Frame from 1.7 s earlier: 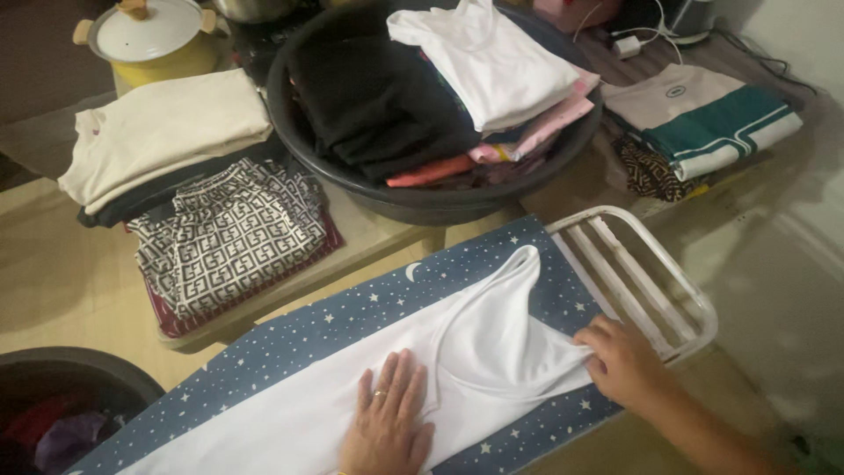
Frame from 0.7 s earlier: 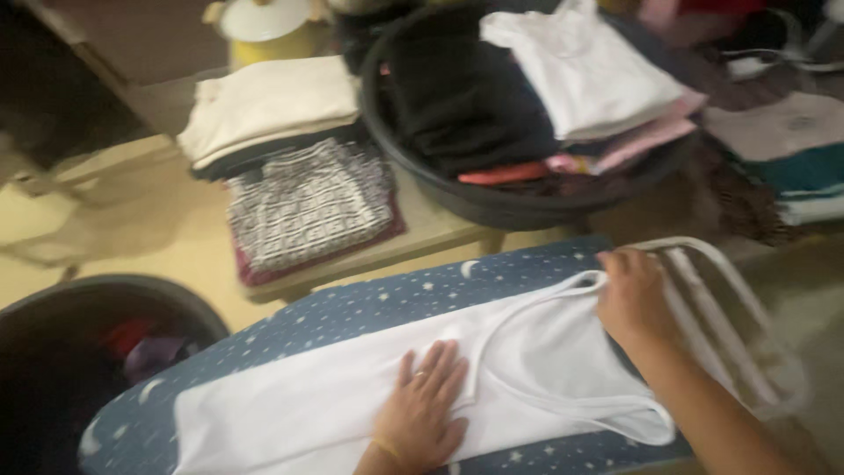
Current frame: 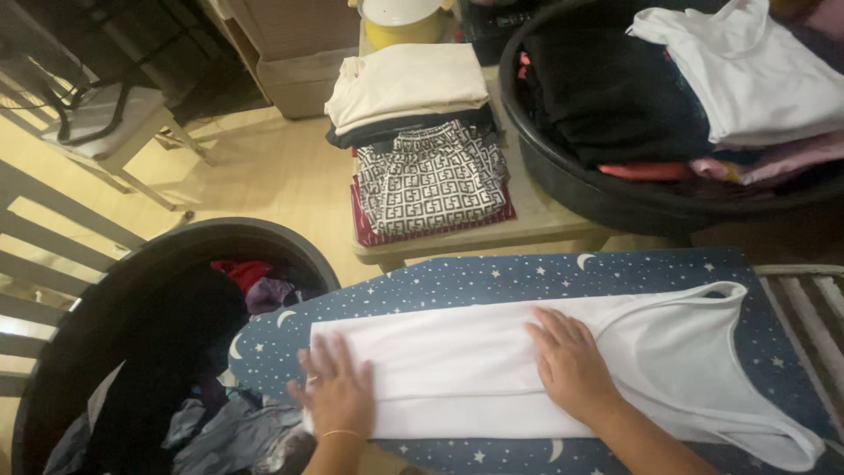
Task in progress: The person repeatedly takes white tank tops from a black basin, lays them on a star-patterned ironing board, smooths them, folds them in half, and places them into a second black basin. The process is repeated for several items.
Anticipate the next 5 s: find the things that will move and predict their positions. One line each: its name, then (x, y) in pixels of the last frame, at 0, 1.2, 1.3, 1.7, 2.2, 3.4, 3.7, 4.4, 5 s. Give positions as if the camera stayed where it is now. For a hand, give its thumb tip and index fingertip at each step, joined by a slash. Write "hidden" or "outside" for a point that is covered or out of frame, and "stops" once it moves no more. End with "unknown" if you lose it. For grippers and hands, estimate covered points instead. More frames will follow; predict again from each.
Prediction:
white tank top: (527, 369) (595, 361) (609, 364) (641, 355) (660, 356) (679, 362) (733, 357) outside (753, 68)
left hand: (367, 365)/(334, 333) (504, 359)/(488, 306) (526, 372)/(507, 312) (592, 385)/(576, 318) (590, 374)/(573, 313) (614, 400)/(609, 340) (629, 353)/(630, 305) (685, 96)/(660, 89) (677, 174)/(660, 162)
right hand: (536, 356)/(530, 324) (652, 358)/(623, 351) (699, 355)/(662, 347) (723, 348)/(726, 310) (594, 384)/(599, 338) (615, 357)/(615, 336) (762, 355)/(739, 335) outside (761, 154)/(750, 157)

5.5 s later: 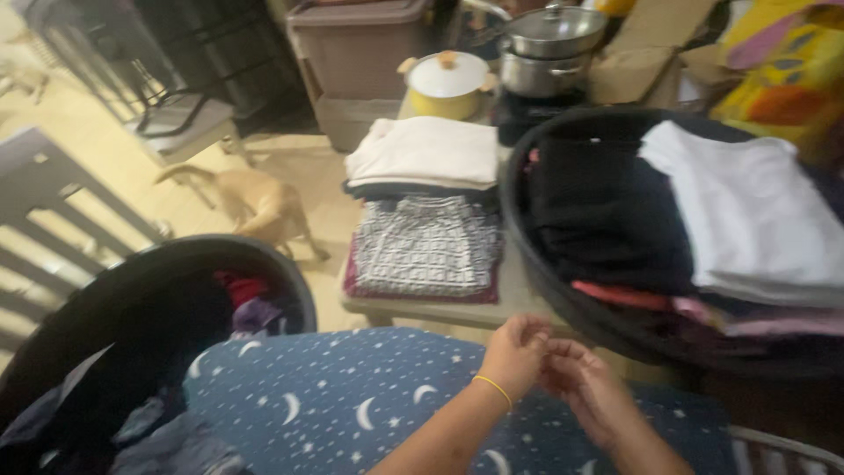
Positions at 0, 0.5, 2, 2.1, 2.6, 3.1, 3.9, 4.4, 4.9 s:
light blue and dark navy shirt: (165, 446) (165, 446) (125, 443) (128, 457) (304, 354) (405, 426) (461, 407) (450, 409) (453, 404)
left hand: (541, 337)/(548, 325) (355, 355)/(364, 344) (171, 465)/(175, 462) (121, 453)/(124, 430) (164, 431)/(172, 402) (258, 335)/(280, 323) outside/(545, 457) (543, 434)/(564, 449) (502, 401)/(523, 421)
right hand: (555, 354)/(544, 348) (395, 380)/(388, 380) (156, 472)/(138, 441) (145, 449)/(139, 442) (423, 296)/(424, 283) unknown

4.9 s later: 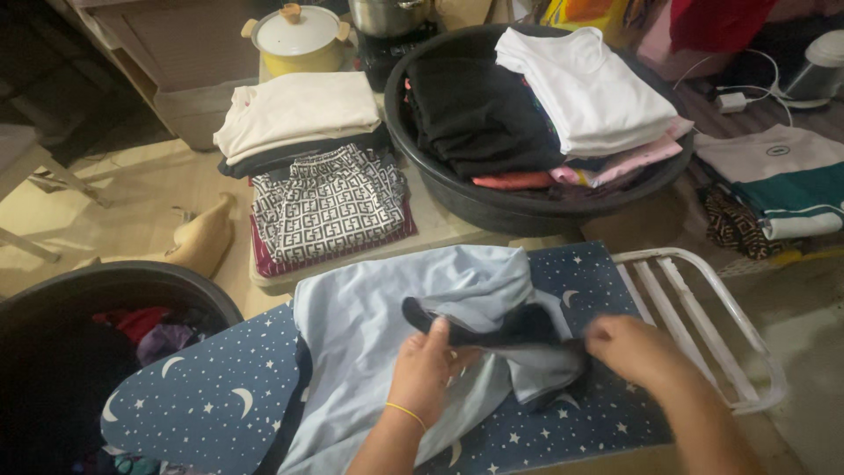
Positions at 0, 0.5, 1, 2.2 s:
light blue and dark navy shirt: (402, 343) (401, 349) (403, 350) (475, 360)
left hand: (445, 322)/(467, 333) (470, 350)/(480, 347) (488, 349)/(460, 303) (436, 338)/(407, 305)
right hand: (584, 333)/(585, 327) (538, 314)/(528, 304) (533, 316)/(513, 308) (566, 310)/(532, 301)

